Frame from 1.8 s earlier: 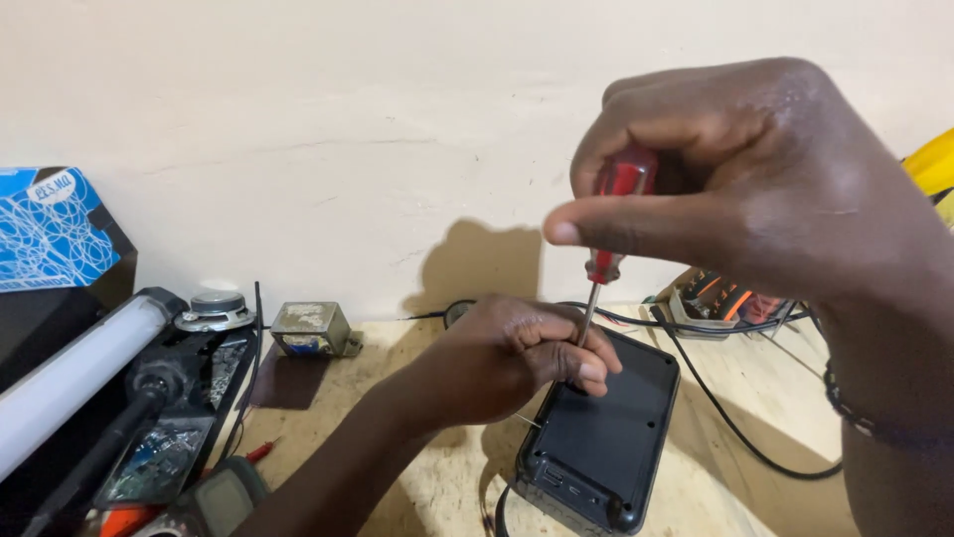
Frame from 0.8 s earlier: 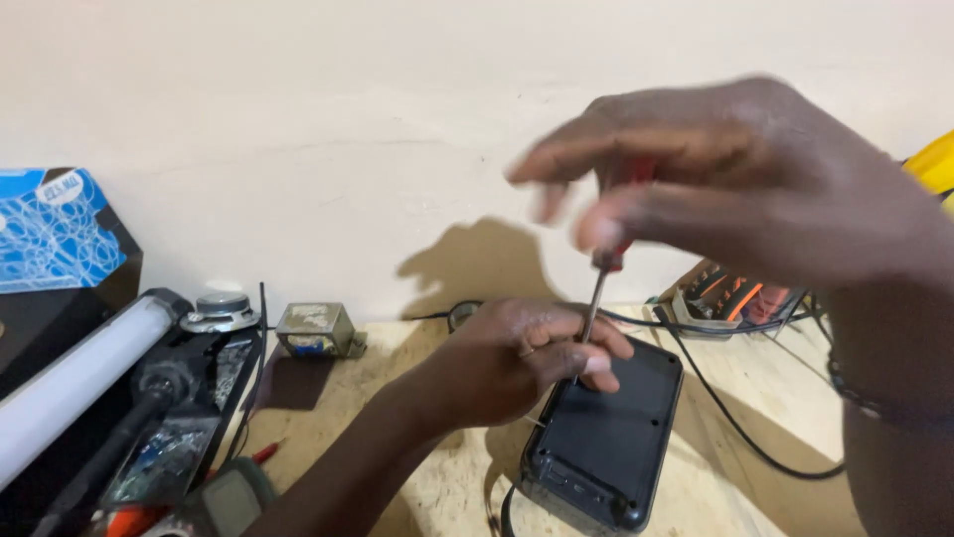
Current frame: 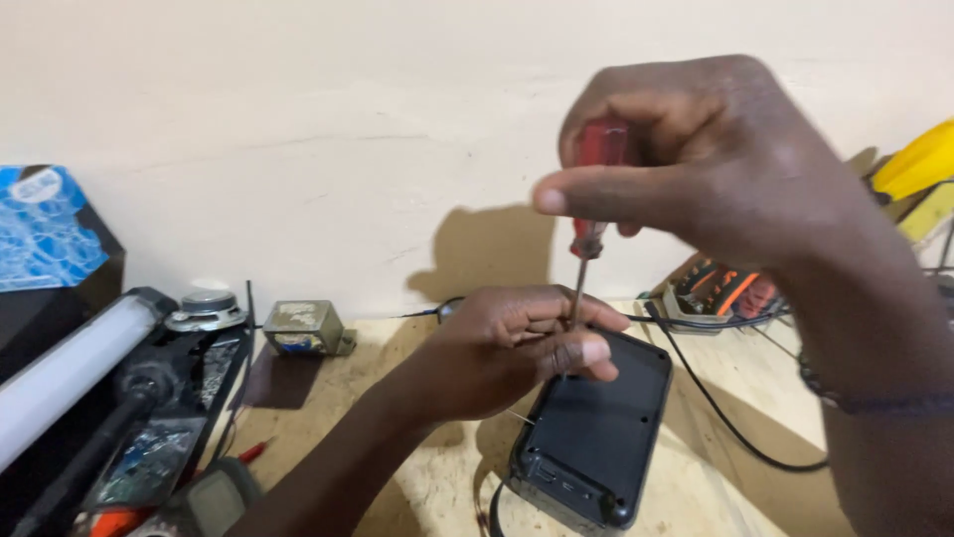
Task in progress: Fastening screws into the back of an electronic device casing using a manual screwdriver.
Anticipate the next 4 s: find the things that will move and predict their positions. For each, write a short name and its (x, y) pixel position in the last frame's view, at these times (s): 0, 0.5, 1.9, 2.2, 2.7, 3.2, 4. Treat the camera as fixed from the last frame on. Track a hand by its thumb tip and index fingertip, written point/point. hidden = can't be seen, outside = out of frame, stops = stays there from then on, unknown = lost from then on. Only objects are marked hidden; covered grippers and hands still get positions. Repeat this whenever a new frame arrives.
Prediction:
red-handled screwdriver: (587, 245) (592, 243) (595, 240) (616, 223) (641, 194) (647, 198) (652, 188)
left hand: (595, 342)/(619, 334) (590, 330)/(623, 323) (576, 343)/(603, 324) (579, 334)/(605, 316) (559, 374)/(562, 371) (558, 376)/(557, 375) (533, 350)/(563, 372)
right hand: (534, 208)/(566, 195) (543, 158)/(587, 181) (588, 166)/(599, 154) (646, 146)/(606, 99) (692, 105)/(641, 62) (693, 108)/(646, 70) (699, 105)/(649, 58)

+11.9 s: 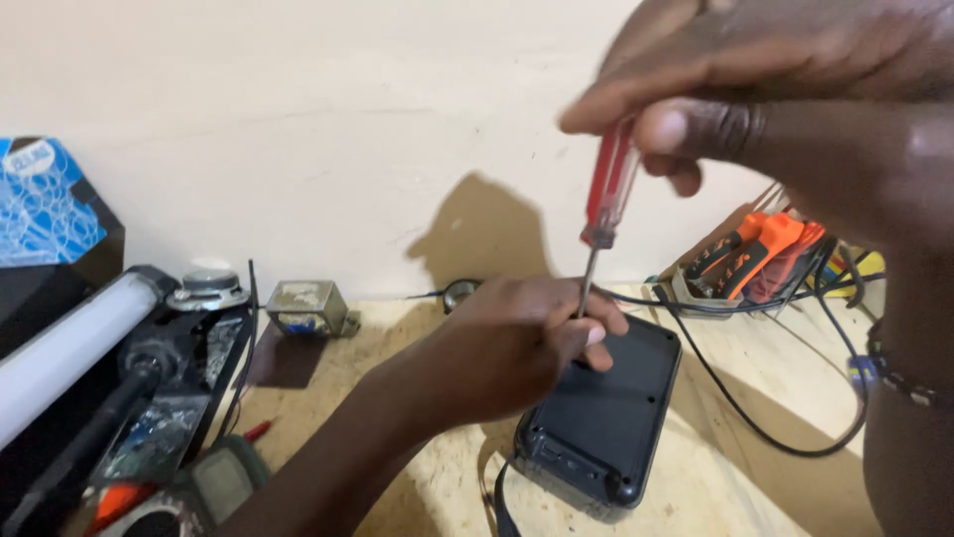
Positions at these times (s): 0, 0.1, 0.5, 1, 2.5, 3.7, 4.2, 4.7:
red-handled screwdriver: hidden (607, 232) (630, 244) (584, 206) (569, 194) (570, 204) (547, 199) (649, 111)
black electronic device with strap: (601, 410) (601, 410) (601, 410) (571, 382) stops
left hand: (584, 330)/(616, 337) (590, 330)/(617, 330) (587, 342)/(623, 346) (564, 297)/(573, 317) (553, 301)/(562, 315) (565, 287)/(568, 313) (554, 295)/(555, 320) (442, 341)/(444, 355)

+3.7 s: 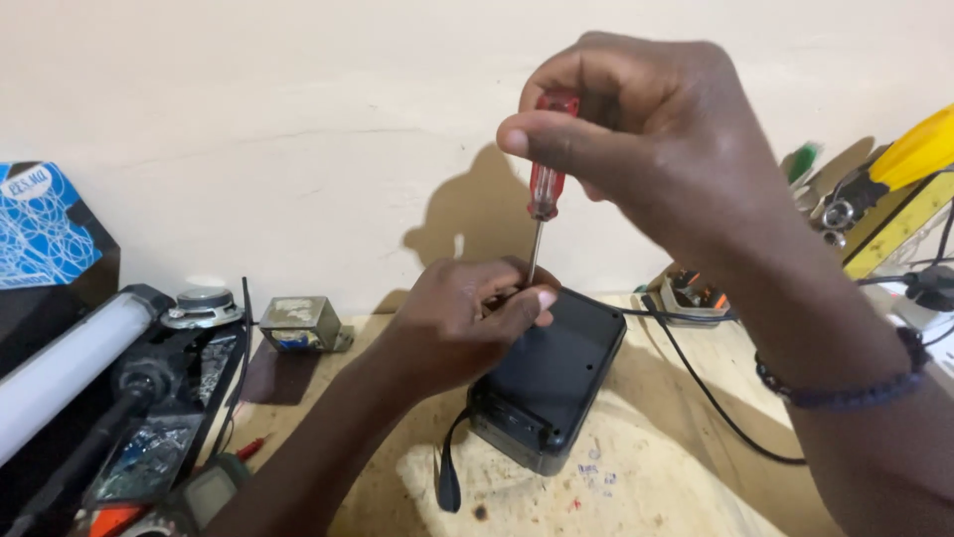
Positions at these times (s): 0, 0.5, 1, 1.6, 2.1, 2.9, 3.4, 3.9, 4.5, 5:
red-handled screwdriver: (543, 210) (519, 206) (615, 122) (629, 130) (628, 132) (646, 125) (643, 145) (595, 177) (570, 186) (563, 211)
black electronic device with strap: (549, 376) (549, 376) (549, 376) (549, 376) (549, 376) (549, 376) (565, 374) (525, 366) (518, 358) (506, 391)
left hand: (545, 291)/(550, 316) (535, 299)/(538, 323) (429, 346)/(430, 359) (447, 328)/(437, 352) (445, 331)/(446, 355) (587, 359)/(592, 362) (613, 444)/(608, 316) (569, 395)/(517, 286) (564, 378)/(502, 280) (561, 303)/(572, 324)
right hand: (497, 127)/(520, 150) (488, 147)/(510, 154) (624, 15)/(626, 73) (628, 21)/(625, 93) (622, 26)/(635, 82) (638, 23)/(643, 94) (627, 39)/(639, 81) (582, 86)/(596, 81) (553, 112)/(568, 101) (519, 166)/(537, 165)

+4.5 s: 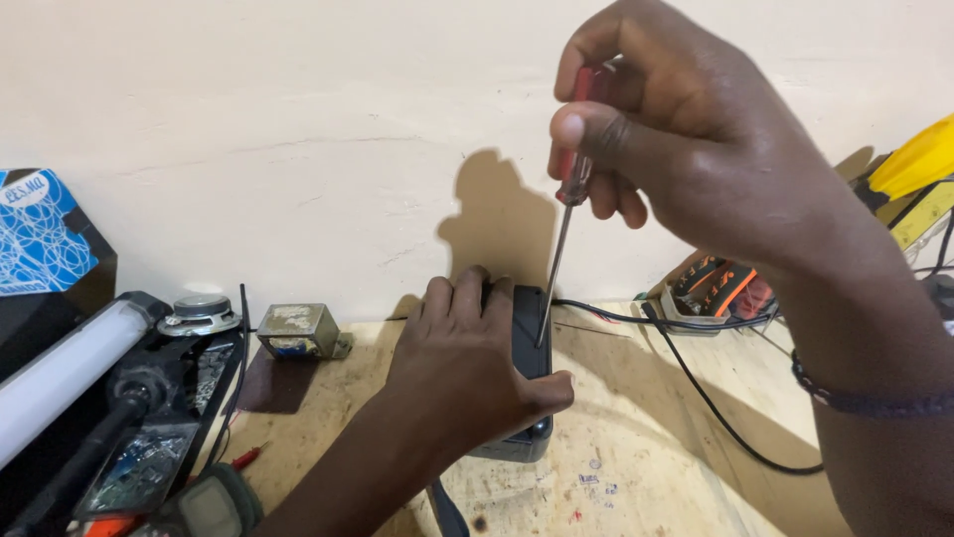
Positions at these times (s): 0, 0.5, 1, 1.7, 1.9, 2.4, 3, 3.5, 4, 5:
red-handled screwdriver: (572, 194) (565, 219) (559, 218) (560, 232) (559, 230) (550, 229) (552, 221) (553, 220) (552, 221) (541, 223)
black electronic device with strap: (519, 365) (506, 398) stops
left hand: (565, 386)/(503, 286) (563, 311)/(574, 332) (556, 290)/(560, 338) (551, 299)/(579, 303) (572, 306)/(582, 293) (556, 296)/(581, 292) (554, 294)/(571, 299) (547, 293)/(575, 290) (574, 311)/(561, 302) (530, 291)/(528, 311)
right hand: (556, 121)/(571, 109) (521, 174)/(540, 173) (518, 119)/(525, 146) (585, 143)/(545, 142) (530, 133)/(530, 139) (533, 166)/(531, 163) (508, 150)/(530, 146) (513, 152)/(523, 154) (520, 138)/(535, 171) (555, 143)/(503, 122)

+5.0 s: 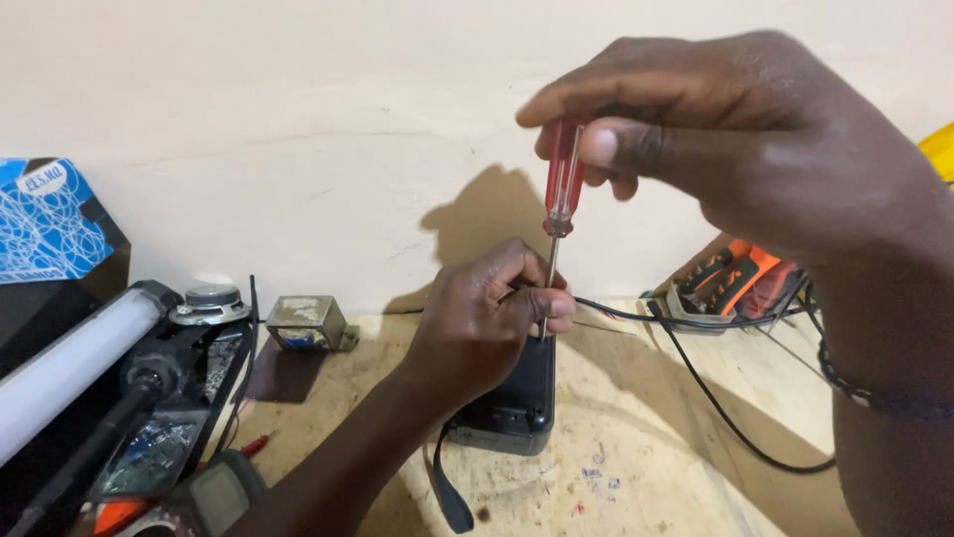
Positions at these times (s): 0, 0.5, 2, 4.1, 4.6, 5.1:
red-handled screwdriver: (558, 225) (557, 225) (557, 228) hidden (856, 124) (828, 184)
left hand: (541, 292)/(539, 312) (547, 296)/(576, 307) (560, 295)/(579, 302) (556, 297)/(570, 307) (566, 294)/(576, 317) (545, 273)/(524, 271)
right hand: (574, 147)/(521, 125) (559, 167)/(506, 135) (523, 209)/(552, 179) unknown

